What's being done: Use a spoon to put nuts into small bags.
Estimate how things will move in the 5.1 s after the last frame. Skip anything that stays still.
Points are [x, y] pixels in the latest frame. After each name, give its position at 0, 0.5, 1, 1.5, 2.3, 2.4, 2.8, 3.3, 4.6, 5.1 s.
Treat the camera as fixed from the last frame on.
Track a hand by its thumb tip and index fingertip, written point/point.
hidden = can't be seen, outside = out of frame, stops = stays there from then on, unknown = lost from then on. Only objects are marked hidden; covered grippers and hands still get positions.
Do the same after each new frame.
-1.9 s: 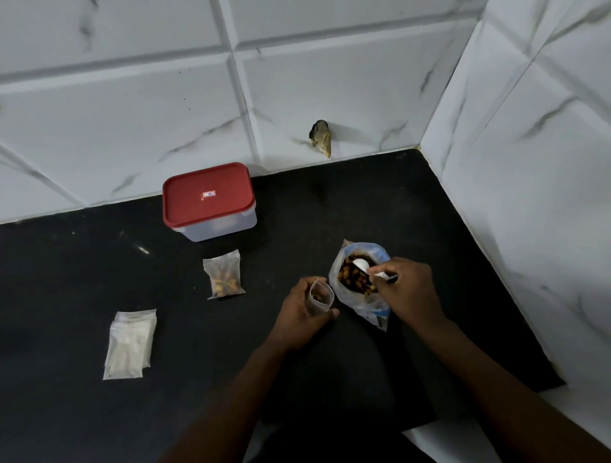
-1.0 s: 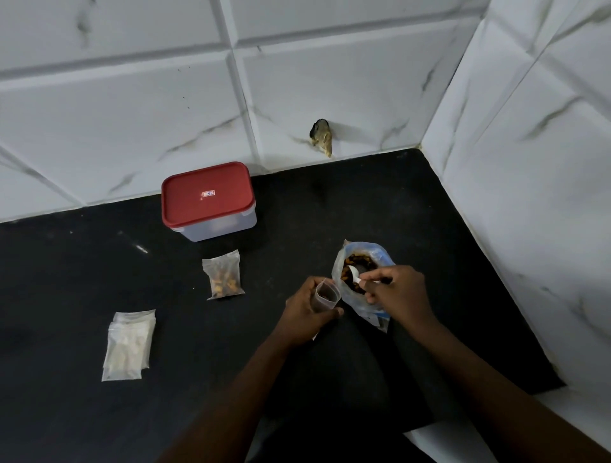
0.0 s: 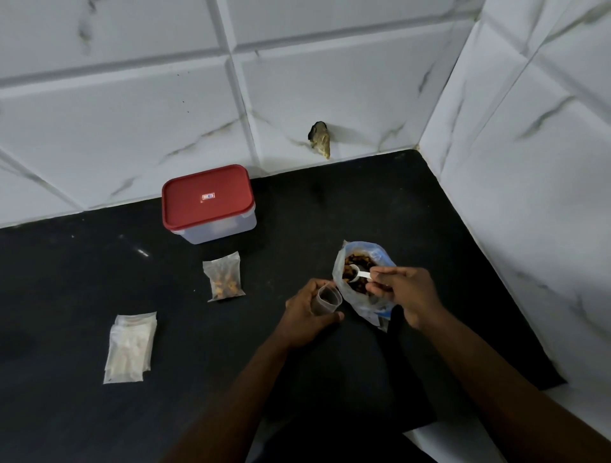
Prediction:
white plastic spoon: [361, 274] [361, 267] [367, 267] [342, 295] [338, 294] [340, 291] [355, 285] [371, 270] [360, 276] [359, 274]
small clear zip bag with nuts: [327, 300] [324, 300] [320, 304] [322, 299] [319, 300] [319, 298] [314, 301] [315, 307] [330, 305] [331, 306]
left hand: [340, 314]/[334, 286] [339, 315]/[332, 286] [332, 319]/[326, 287] [334, 312]/[330, 282] [331, 313]/[327, 281] [330, 310]/[326, 279] [324, 319]/[318, 281] [319, 321]/[315, 290] [336, 321]/[333, 292] [339, 320]/[337, 292]
right hand: [374, 276]/[371, 270] [376, 273]/[374, 266] [389, 277]/[383, 268] [360, 303]/[357, 288] [362, 309]/[358, 296] [362, 307]/[359, 293] [372, 302]/[372, 286] [380, 276]/[386, 259] [368, 273]/[369, 261] [374, 274]/[372, 268]

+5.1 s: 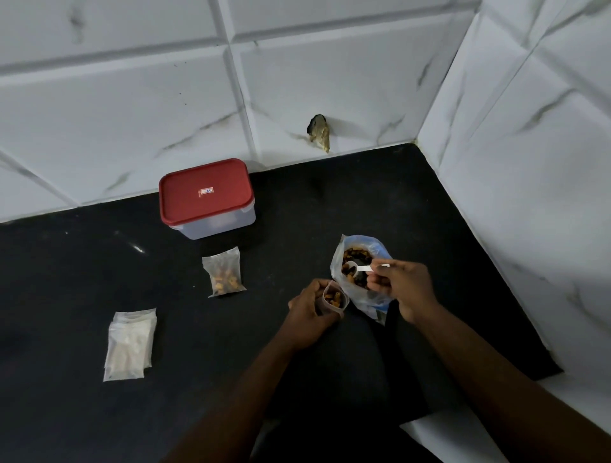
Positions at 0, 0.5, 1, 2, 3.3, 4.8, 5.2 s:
white plastic spoon: [360, 268] [360, 258] [360, 260] [334, 299] [336, 299] [382, 270] [379, 270]
small clear zip bag with nuts: [332, 300] [329, 301] [324, 290] [320, 303] [320, 301] [324, 296] [321, 295]
left hand: [341, 314]/[337, 286] [337, 315]/[333, 287] [333, 298]/[331, 276] [334, 309]/[329, 283] [331, 309]/[327, 283] [333, 304]/[332, 284] [331, 304]/[328, 283]
right hand: [375, 268]/[373, 261] [378, 261]/[375, 256] [383, 262]/[378, 255] [352, 306]/[348, 297] [352, 313]/[350, 300] [391, 278]/[387, 271] [390, 277]/[388, 266]

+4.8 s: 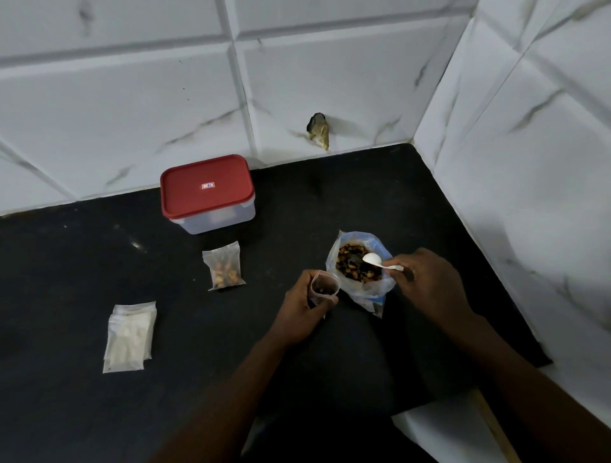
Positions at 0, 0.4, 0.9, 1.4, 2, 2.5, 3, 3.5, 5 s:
white plastic spoon: [380, 263] [378, 263] [375, 260] [369, 260] [367, 265] [366, 265] [354, 270] [356, 268] [332, 289]
right hand: [389, 272]/[384, 265] [388, 270]/[386, 260] [382, 266]/[378, 259] [377, 263]/[372, 258] [374, 272]/[369, 266] [372, 271]/[368, 266] [365, 270]/[363, 264] [371, 270]/[369, 264] [350, 306]/[344, 294]

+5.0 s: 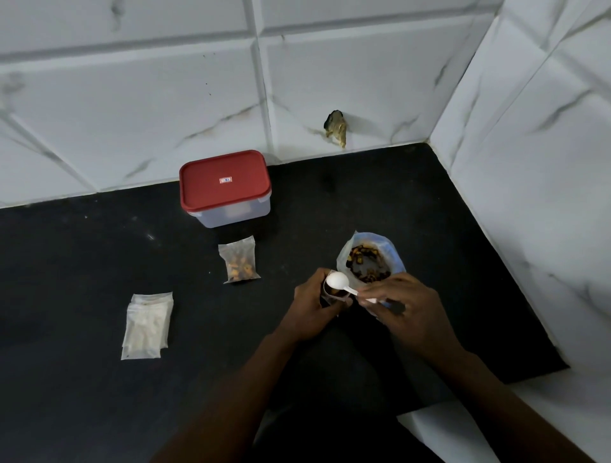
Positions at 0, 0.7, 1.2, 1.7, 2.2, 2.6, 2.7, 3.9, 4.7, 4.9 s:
white plastic spoon: [347, 286] [371, 279] stops
small clear zip bag with nuts: [334, 293] [331, 294] [302, 310] [268, 332] [246, 333] [238, 339] [236, 340] [233, 331] [242, 318] [245, 314]
left hand: [349, 299]/[340, 281] [349, 305]/[336, 289] [329, 324]/[301, 290] [279, 310]/[280, 300] [259, 309]/[265, 307] [256, 310]/[263, 308] [254, 311]/[261, 308] [242, 309]/[250, 300] [252, 298]/[257, 295] [255, 296]/[259, 293]
right hand: [366, 302]/[360, 291] [365, 295]/[364, 271] [318, 314]/[316, 299] [299, 302]/[295, 298] [281, 307]/[276, 301] [268, 312]/[266, 310] [268, 311]/[265, 309] [263, 300]/[258, 298] [267, 293]/[267, 293] [271, 291]/[267, 291]

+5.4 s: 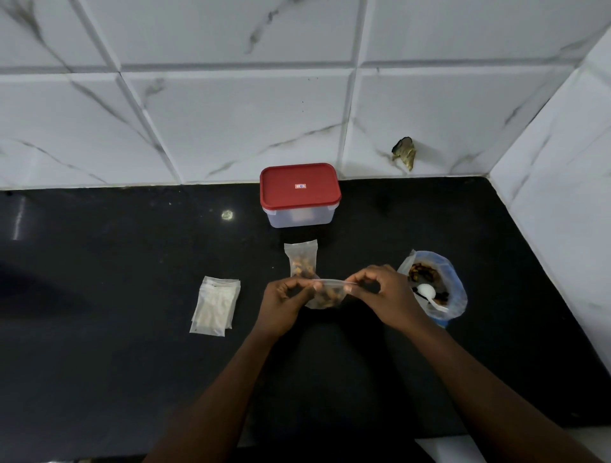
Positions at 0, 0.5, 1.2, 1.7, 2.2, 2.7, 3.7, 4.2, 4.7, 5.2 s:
small clear zip bag with nuts: [327, 294] [310, 286] [304, 275] [304, 273] stops
small empty clear zip bag: [214, 309] [214, 309] [214, 309] [214, 309] [214, 309] [213, 306] [228, 297] [279, 283] [342, 285] [383, 281]
left hand: [315, 286]/[321, 286] [296, 273]/[298, 273] [287, 261]/[289, 260] [281, 264]/[284, 259] [245, 286]/[233, 274] [213, 303]/[202, 292] [232, 302]/[226, 278] [304, 300]/[279, 258] [356, 302]/[344, 264] [386, 302]/[374, 261]
right hand: [346, 288]/[347, 284] [326, 275]/[323, 270] [316, 254]/[315, 253] [322, 255]/[324, 246] [267, 283]/[264, 277] [228, 298]/[233, 296] [249, 289]/[245, 287] [299, 273]/[294, 275] [350, 280]/[347, 276] [371, 270]/[372, 280]

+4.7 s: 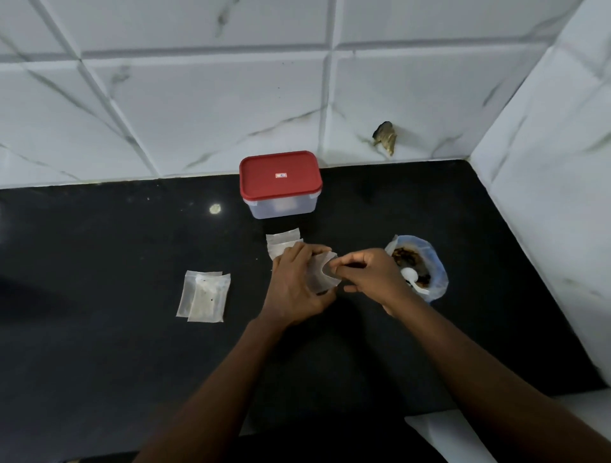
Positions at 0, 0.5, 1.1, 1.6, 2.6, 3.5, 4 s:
white plastic spoon: [412, 280] [412, 280] hidden hidden [415, 279] [411, 251] [410, 250]
small empty clear zip bag: [323, 272] [373, 263] [394, 257] [399, 254] [406, 262] [420, 254] [408, 254]
left hand: [339, 289]/[327, 252] [369, 288]/[356, 248] [390, 279]/[376, 255] [395, 275]/[379, 255] [401, 290]/[387, 253] [414, 283]/[401, 246] [402, 283]/[391, 245]
right hand: [332, 267]/[329, 264] [352, 256]/[353, 266] [378, 249]/[373, 268] [388, 237]/[381, 275] [417, 291]/[418, 280] [426, 267]/[420, 263] [429, 260]/[426, 258]

